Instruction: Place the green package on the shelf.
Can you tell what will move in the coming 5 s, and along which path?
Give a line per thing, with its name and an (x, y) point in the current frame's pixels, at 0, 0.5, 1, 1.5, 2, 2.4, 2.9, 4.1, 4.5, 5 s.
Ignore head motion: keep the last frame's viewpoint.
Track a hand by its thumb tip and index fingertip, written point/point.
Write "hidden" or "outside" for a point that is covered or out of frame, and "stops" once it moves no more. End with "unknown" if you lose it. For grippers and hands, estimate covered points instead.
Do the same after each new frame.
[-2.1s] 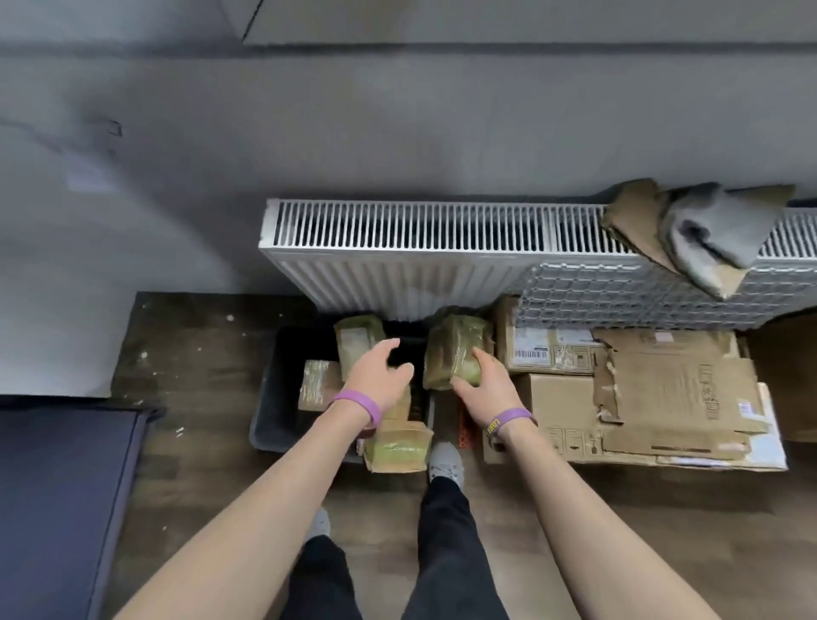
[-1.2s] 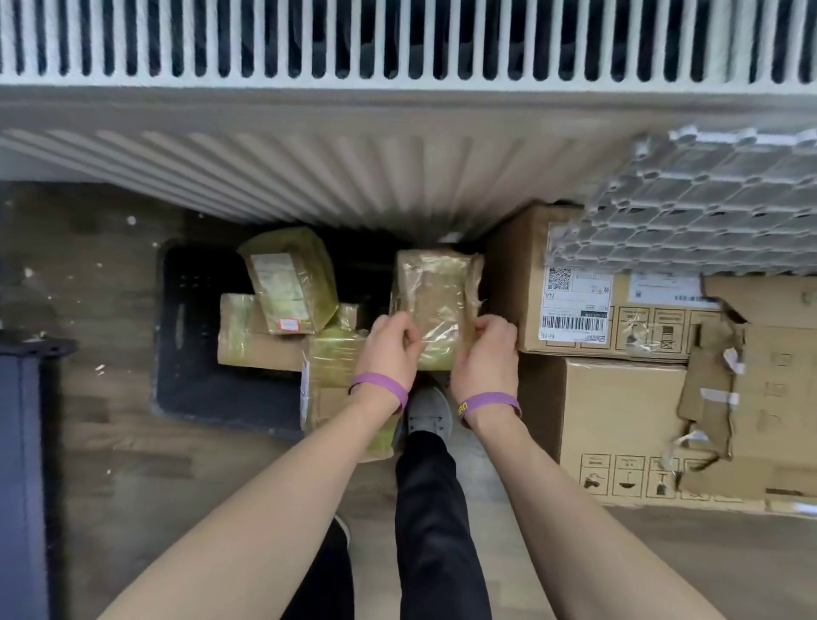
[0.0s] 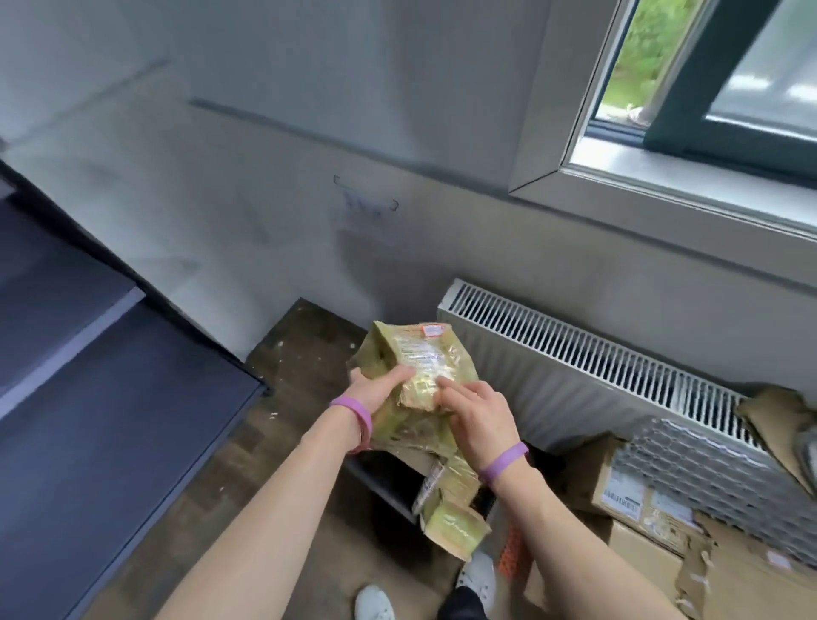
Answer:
green tape-wrapped package: (414, 381) (355, 352) (281, 360) (60, 504) outside outside outside outside outside outside
left hand: (414, 364)/(364, 364) (322, 400)/(303, 331) (251, 377)/(235, 346) (49, 541)/(38, 530) outside outside outside outside outside outside
right hand: (458, 410)/(443, 414) (379, 373)/(406, 314) (308, 378)/(342, 314) (129, 486)/(135, 422) outside outside outside outside outside outside

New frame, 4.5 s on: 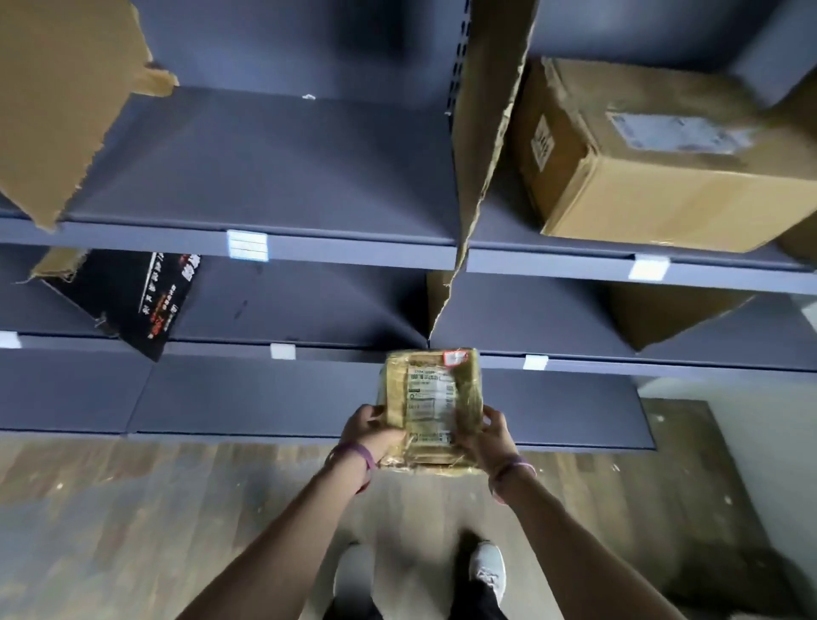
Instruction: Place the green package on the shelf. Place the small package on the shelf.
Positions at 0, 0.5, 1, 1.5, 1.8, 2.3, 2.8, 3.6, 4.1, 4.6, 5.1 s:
green tape-wrapped package: (431, 409) (524, 427) (559, 388) (562, 327) (545, 330) (551, 326) (543, 319) (542, 299) stops
left hand: (407, 434)/(391, 415) (523, 447)/(502, 431) (561, 400)/(546, 384) (558, 314)/(550, 307) (534, 317)/(519, 305) (543, 367)/(540, 332) (535, 346)/(529, 316) outside outside outside outside
right hand: (451, 431)/(472, 412) (558, 456)/(562, 430) (600, 400)/(602, 384) (605, 328)/(614, 317) (589, 324)/(584, 313) (601, 376)/(590, 335) (599, 352)/(574, 309) outside outside outside outside

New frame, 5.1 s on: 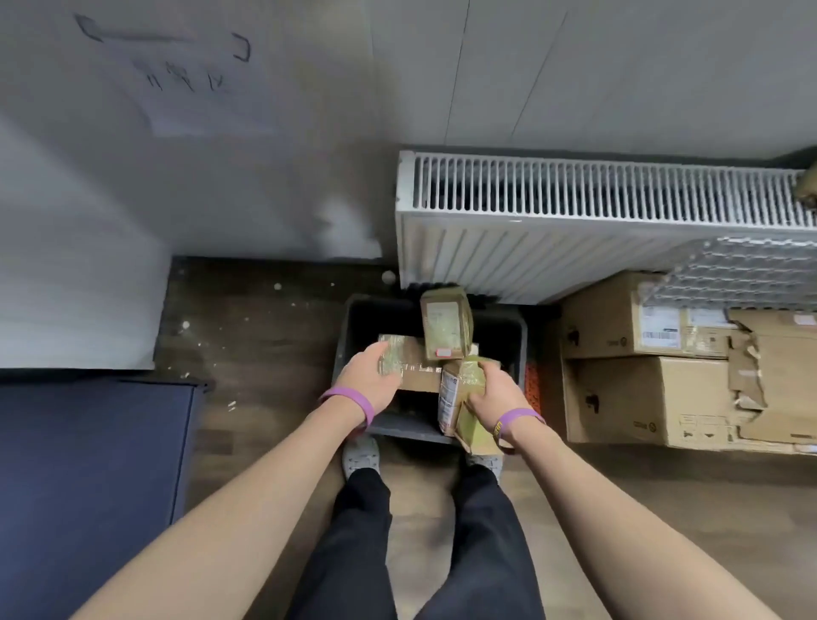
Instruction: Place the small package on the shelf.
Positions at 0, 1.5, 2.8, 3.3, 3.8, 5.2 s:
small yellow-taped package with pale label: (446, 323) (458, 324) (117, 241) outside outside hidden
left hand: (394, 370)/(388, 339) (430, 357)/(406, 330) (49, 267)/(119, 259) outside outside unknown
right hand: (477, 394)/(474, 366) (505, 339)/(512, 301) (164, 306)/(170, 161) outside unknown

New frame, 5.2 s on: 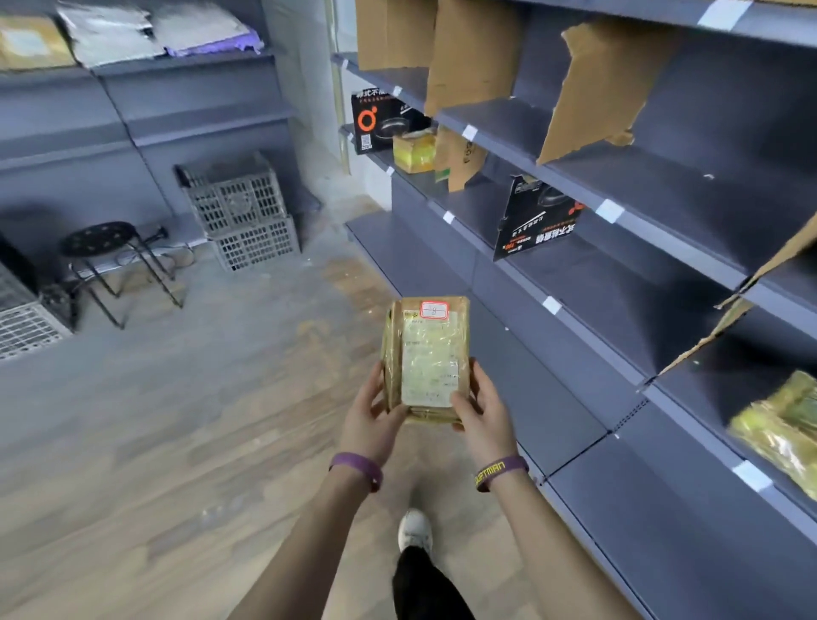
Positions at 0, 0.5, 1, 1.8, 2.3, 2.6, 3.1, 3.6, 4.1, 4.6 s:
small yellow-taped package with pale label: (428, 358) (358, 244) (324, 205) (308, 131) (307, 102) (318, 98) (331, 96) (351, 102) (355, 105) (358, 115)
left hand: (409, 406)/(385, 358) (345, 288)/(323, 257) (313, 237)/(297, 217) (296, 152)/(290, 140) (299, 119)/(293, 110) (308, 111)/(306, 104) (317, 105)/(321, 97) (336, 104)/(343, 101) (345, 106)/(354, 103) (352, 114)/(359, 114)
right hand: (453, 393)/(467, 357) (383, 269)/(390, 246) (343, 223)/(351, 205) (320, 145)/(324, 132) (317, 116)/(323, 106) (322, 111)/(330, 101) (328, 107)/(341, 101) (345, 112)/(359, 112) (349, 108)/(365, 107) (355, 122)/(367, 120)

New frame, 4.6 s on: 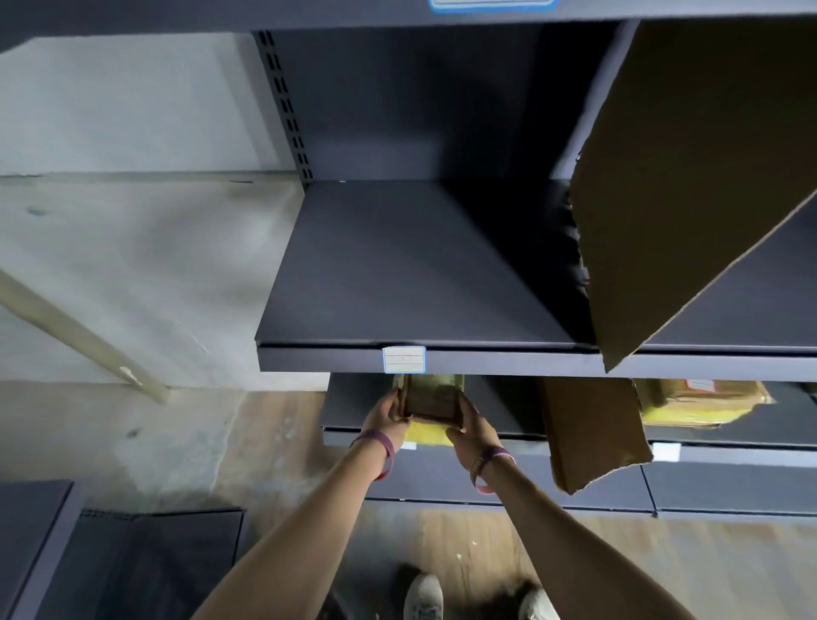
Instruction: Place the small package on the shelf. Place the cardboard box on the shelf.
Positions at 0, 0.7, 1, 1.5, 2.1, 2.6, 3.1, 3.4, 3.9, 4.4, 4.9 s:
left hand: (411, 417)/(414, 395) (406, 459)/(414, 413) (406, 437)/(409, 393) (443, 465)/(442, 425) outside outside outside outside outside unknown
right hand: (453, 430)/(452, 391) (467, 472)/(451, 421) (459, 450)/(442, 400) (477, 484)/(480, 436) outside outside outside unknown

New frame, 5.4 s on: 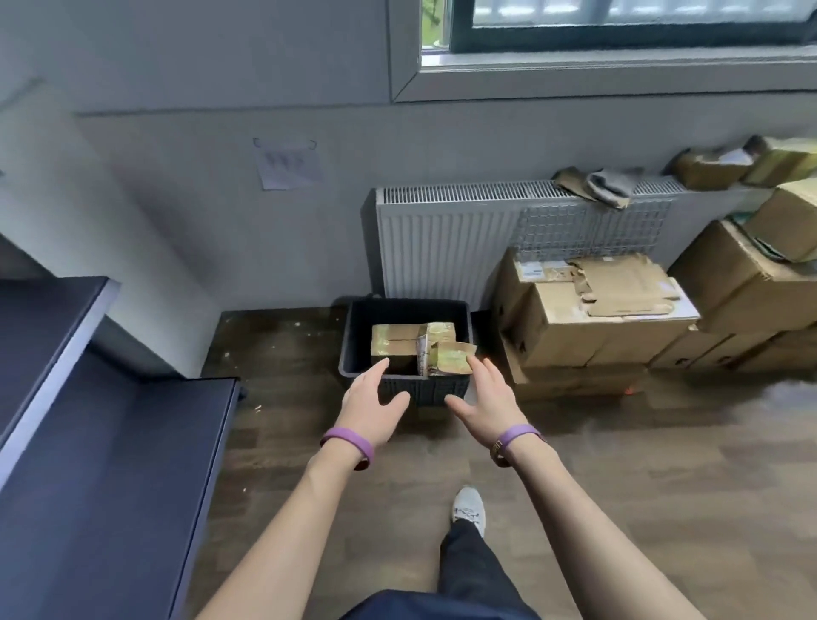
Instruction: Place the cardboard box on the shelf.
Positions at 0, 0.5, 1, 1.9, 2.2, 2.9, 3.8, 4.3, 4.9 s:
small cardboard box with white label: (452, 358) (452, 358) (452, 358) (453, 352) (451, 296) (452, 192) (445, 163) (380, 147) (263, 154)
left hand: (404, 391)/(387, 357) (414, 286)/(395, 273) (417, 255)/(410, 246) (447, 347)/(437, 341) (437, 291)/(431, 288) (436, 209)/(407, 185) (456, 187)/(416, 169) (394, 177)/(373, 163) (278, 199)/(258, 174)
right hand: (447, 392)/(468, 353) (449, 288)/(456, 264) (446, 265)/(457, 250) (461, 352)/(462, 343) (463, 289)/(463, 293) (478, 208)/(473, 180) (452, 172)/(460, 154) (393, 171)/(383, 150) (290, 195)/(270, 146)

